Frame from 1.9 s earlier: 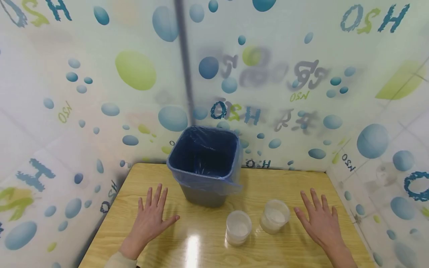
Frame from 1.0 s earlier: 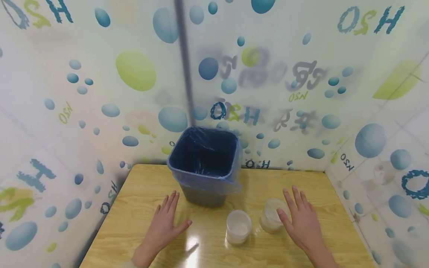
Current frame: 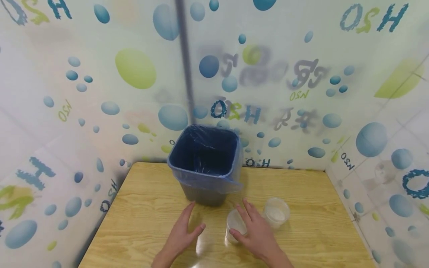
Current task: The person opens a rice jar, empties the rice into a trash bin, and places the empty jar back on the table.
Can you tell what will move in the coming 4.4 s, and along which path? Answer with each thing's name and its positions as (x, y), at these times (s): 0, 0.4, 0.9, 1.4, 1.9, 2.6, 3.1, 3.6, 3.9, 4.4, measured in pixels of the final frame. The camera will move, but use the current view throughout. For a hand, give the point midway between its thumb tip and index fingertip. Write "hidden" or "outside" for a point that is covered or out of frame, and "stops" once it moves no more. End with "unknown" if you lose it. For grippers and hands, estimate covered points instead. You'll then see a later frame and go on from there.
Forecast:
clear plastic rice jar: (236, 227) (235, 226) (233, 228) (228, 222) (227, 221) (222, 223) stops
left hand: (195, 213) (199, 214) (200, 215) (209, 218) (221, 222) (221, 223) (219, 221) (222, 221) (223, 222) (224, 225)
right hand: (230, 217) (226, 220) (227, 218) (230, 209) (227, 208) (221, 213) (226, 204) (224, 206) (224, 208) (224, 214)

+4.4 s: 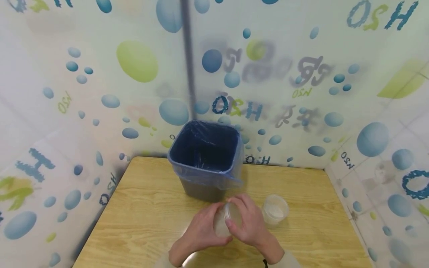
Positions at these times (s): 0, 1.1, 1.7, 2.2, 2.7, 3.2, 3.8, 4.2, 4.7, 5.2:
left hand: (224, 221) (218, 213) (216, 216) (216, 214) (216, 215) (215, 216) (215, 215) (216, 216) (217, 218) (216, 215)
right hand: (224, 210) (222, 206) (220, 218) (226, 203) (222, 210) (223, 217) (222, 207) (222, 214) (223, 219) (226, 205)

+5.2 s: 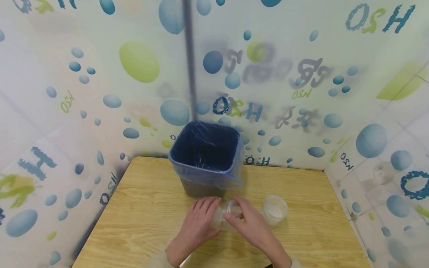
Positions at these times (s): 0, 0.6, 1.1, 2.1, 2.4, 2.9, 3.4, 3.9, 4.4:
clear plastic rice jar: (217, 215) (216, 215) (215, 217) (215, 214) (213, 213) (214, 211) (212, 209) stops
clear round jar lid: (232, 213) (230, 213) (229, 215) (234, 211) (238, 209) (244, 209) (239, 220) (241, 225) (242, 226)
left hand: (216, 214) (217, 214) (217, 214) (215, 214) (213, 212) (208, 211) stops
right hand: (226, 204) (223, 212) (223, 217) (226, 207) (230, 205) (234, 204) (227, 216) (228, 222) (230, 227)

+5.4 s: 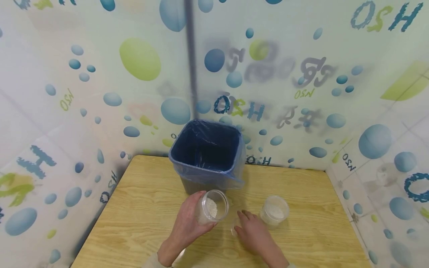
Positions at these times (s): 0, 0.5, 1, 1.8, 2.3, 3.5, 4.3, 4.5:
clear plastic rice jar: (211, 208) (210, 208) (208, 207) (204, 206) (198, 202) (190, 154) (193, 145) (194, 145)
trash bin with blue liner: (206, 159) (206, 159) (206, 159) (206, 159) (206, 162) (213, 167) stops
left hand: (207, 208) (206, 208) (203, 208) (199, 207) (193, 202) (183, 156) (187, 146) (187, 144)
right hand: (233, 221) (245, 193) (241, 164) (227, 154) (230, 155) (239, 160) stops

